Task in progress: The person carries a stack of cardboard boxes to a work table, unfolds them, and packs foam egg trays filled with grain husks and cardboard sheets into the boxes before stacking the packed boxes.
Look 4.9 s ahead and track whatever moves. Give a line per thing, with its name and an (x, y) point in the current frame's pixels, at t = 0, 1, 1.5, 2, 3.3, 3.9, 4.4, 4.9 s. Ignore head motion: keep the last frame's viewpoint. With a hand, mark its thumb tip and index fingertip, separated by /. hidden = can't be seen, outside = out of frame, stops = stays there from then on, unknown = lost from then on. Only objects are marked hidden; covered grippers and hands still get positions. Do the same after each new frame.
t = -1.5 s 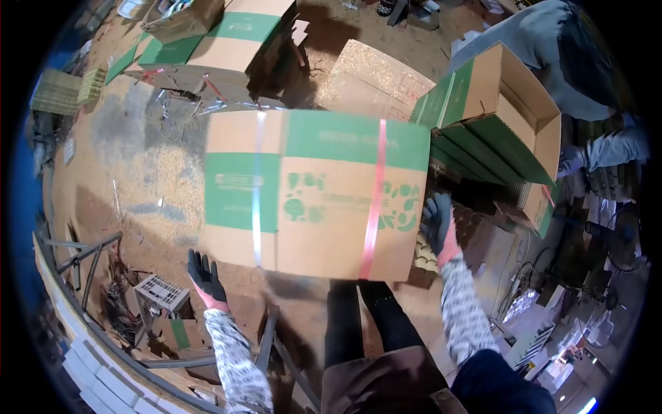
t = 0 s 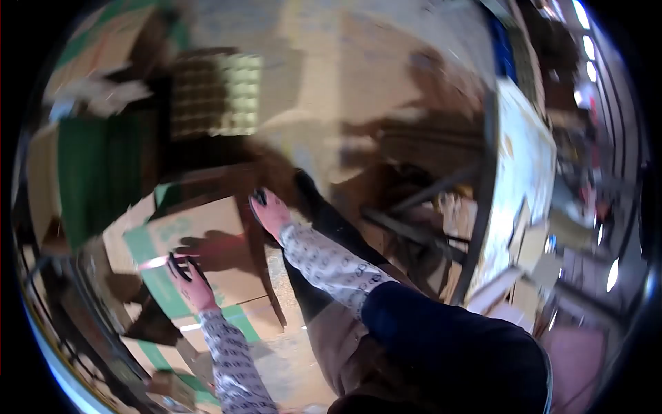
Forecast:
large plain cardboard sheet: hidden (435, 277) (435, 277) (431, 275) (473, 314) (537, 291) stops
small worn carton of dark packets: hidden hidden hidden hidden hidden (449, 292) (415, 262) (384, 296)
left hand: (192, 260)/(174, 254) (184, 223)/(162, 233) (176, 217)/(159, 224) (389, 291)/(388, 277) (328, 370)/(338, 348) (347, 333)/(352, 326) (363, 301)/(360, 297) (374, 311)/(361, 300)
right hand: (254, 197)/(261, 196) (386, 286)/(381, 286) (408, 292)/(405, 286) (425, 311)/(422, 305) (451, 345)/(465, 318) (425, 353)/(419, 338) (415, 288)/(412, 282) (385, 315)/(386, 305)

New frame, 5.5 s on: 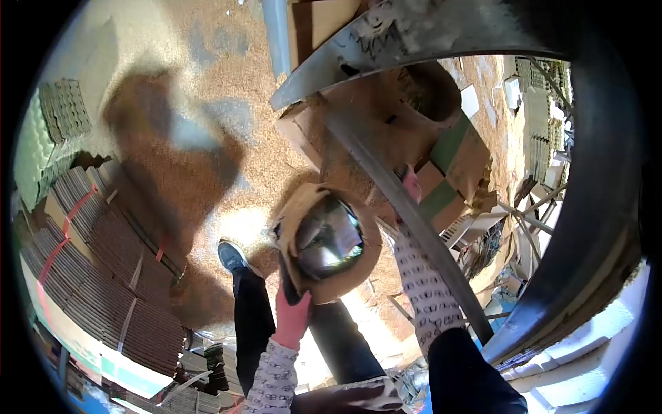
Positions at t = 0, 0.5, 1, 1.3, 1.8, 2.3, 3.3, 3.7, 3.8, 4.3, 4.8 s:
small worn carton of dark packets: (326, 241) (366, 196) (404, 149) (404, 149) (404, 149) hidden hidden hidden hidden hidden hidden
small rounded carton of printed cards: (424, 95) (423, 101) (434, 269) (287, 355) hidden hidden hidden hidden hidden hidden hidden
small knife: hidden hidden hidden hidden hidden (74, 292) (101, 210) (110, 193) (114, 200) (185, 261) (301, 230)
left hand: (311, 292)/(290, 268) (354, 235)/(328, 207) (370, 231)/(346, 203) (249, 387)/(240, 371) outside unknown
right hand: (398, 169)/(406, 163) (426, 125)/(438, 117) (435, 301)/(447, 291) outside unknown

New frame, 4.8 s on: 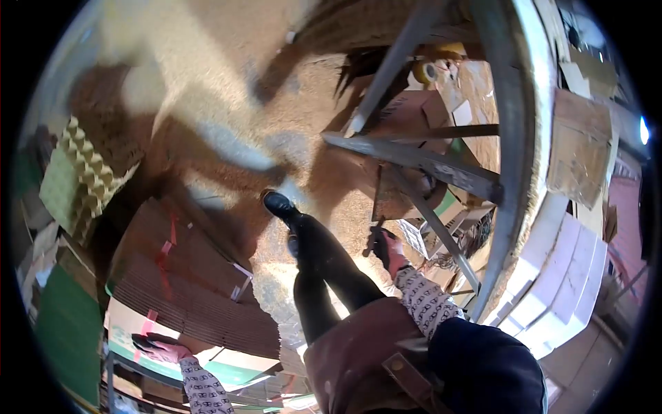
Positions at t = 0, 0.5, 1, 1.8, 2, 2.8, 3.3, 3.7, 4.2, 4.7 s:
strapped bundle of flat green-printed boxes: (191, 326) (171, 327) (171, 327) (171, 327) (171, 327) hidden hidden hidden hidden hidden
stack of flat green-printed boxes: hidden hidden hidden hidden hidden (165, 364) outside hidden hidden hidden
small knife: (373, 237) (381, 234) (452, 295) hidden hidden hidden hidden hidden hidden hidden
left hand: (152, 341)/(137, 342) (147, 337)/(134, 339) (182, 279)/(192, 274) (64, 353)/(73, 322) (217, 385)/(226, 374) (252, 355)/(255, 342) (226, 383)/(226, 370) (85, 388)/(81, 361) unknown
right hand: (379, 229)/(370, 228) (376, 237)/(376, 234) (451, 305)/(449, 285) unknown

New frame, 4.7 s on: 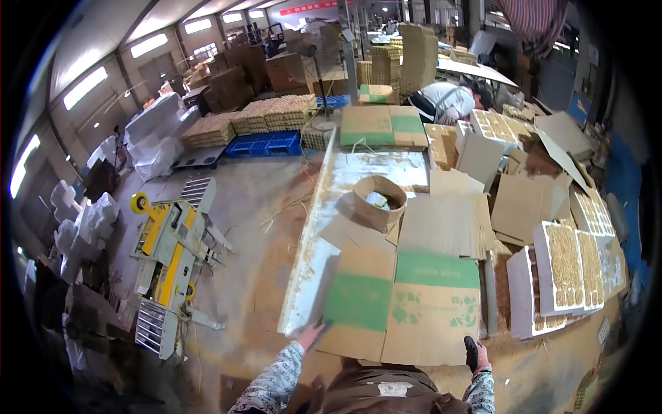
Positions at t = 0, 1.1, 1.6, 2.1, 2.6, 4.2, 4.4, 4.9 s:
stack of flat green-printed boxes: (398, 305) (439, 274) stops
green-printed cardboard box: (398, 305) (440, 280) (525, 282) (460, 265) (456, 269) (482, 241) (482, 241) (469, 243)
white foam egg tray with husks: (560, 267) (560, 267) (560, 267) (560, 267) (560, 267) (523, 215) (475, 231) (469, 251)
left hand: (318, 333)/(323, 323) (372, 333)/(373, 298) (434, 344)/(441, 308) (413, 338)/(438, 313) (412, 269)/(388, 240) (423, 224)/(424, 210) (420, 223)/(423, 212) (422, 236)/(420, 219)
right hand: (466, 344)/(465, 342) (528, 298)/(526, 295) (561, 251)/(563, 241) (454, 295)/(444, 273) (503, 253)/(522, 226) (561, 273)/(564, 260) (529, 275)/(537, 253) (521, 269)/(519, 255)

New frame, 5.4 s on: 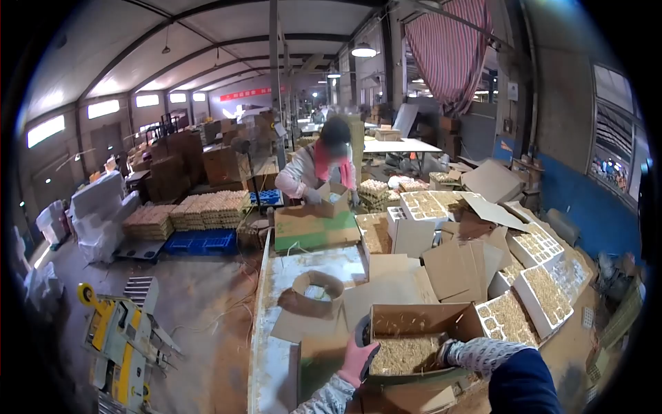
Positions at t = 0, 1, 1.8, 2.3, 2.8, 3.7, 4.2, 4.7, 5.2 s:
green-printed cardboard box: (424, 347) (399, 352) (380, 332) stops
large plain cardboard sheet: (383, 293) (383, 293) (383, 293) (383, 293) (383, 293) (383, 293) (373, 298) (382, 290) (371, 272)
white foam egg tray with husks: (409, 354) (388, 362) hidden hidden hidden hidden hidden hidden hidden
white foam egg tray with husks: (507, 321) (491, 313) (401, 339) (394, 345) (397, 360) (390, 366) (389, 348) stops
left hand: (376, 342)/(368, 322) (332, 347)/(332, 334) (328, 347)/(330, 337) (325, 357)/(320, 342) (317, 315)/(311, 305) (321, 295)/(316, 290) (329, 299)/(322, 290) (316, 287)/(309, 286) (352, 310)/(354, 294)
right hand: (438, 373)/(439, 372) (498, 334)/(512, 337) (466, 341)/(463, 324) (449, 331)/(447, 316) (444, 357)/(447, 319) (431, 354)/(437, 330) (380, 309)/(397, 286) (408, 288)/(410, 278) (408, 282)/(402, 265)

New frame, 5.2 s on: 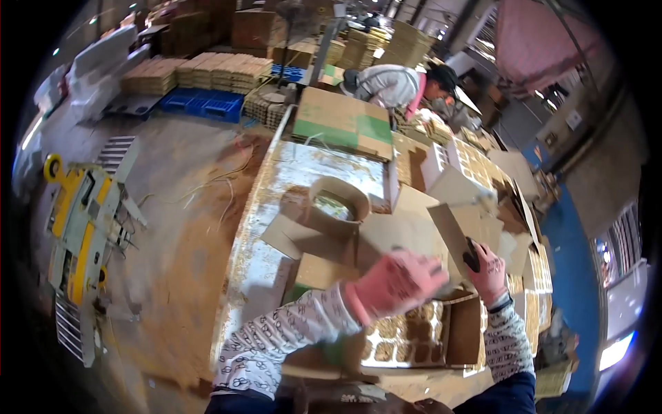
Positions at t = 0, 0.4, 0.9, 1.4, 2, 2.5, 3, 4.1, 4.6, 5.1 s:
green-printed cardboard box: (414, 333) (414, 333) (407, 329) (395, 328) (322, 350) (318, 357) (314, 326) (312, 309) (299, 206) (296, 206)
large plain cardboard sheet: (452, 240) (441, 315) (317, 284) stops
small rounded carton of printed cards: (336, 208) (336, 208) (336, 208) (336, 208) (338, 201) (354, 174) (354, 174) (354, 174) (354, 174) (356, 168)
small bunch of plain cardboard sheets: (300, 240) (300, 240) (300, 240) (300, 240) (300, 240) (301, 231) (293, 233) (432, 240) stops
left hand: (428, 292)/(443, 274) (386, 331)/(391, 293) (382, 340)/(396, 323) (335, 314)/(337, 307) (237, 319)/(246, 317) (235, 326)/(243, 323) (241, 321)/(249, 317) (232, 305)/(244, 305) (249, 201)/(254, 203) (235, 234)/(234, 230)
right hand: (468, 261)/(472, 240) (448, 356)/(445, 345) (456, 339)/(452, 319) (444, 336)/(439, 333) (344, 231)/(342, 210) (315, 224)/(320, 211) (310, 228)/(319, 210) (379, 321)/(378, 297) (340, 226)/(338, 231) (362, 194)/(369, 177)

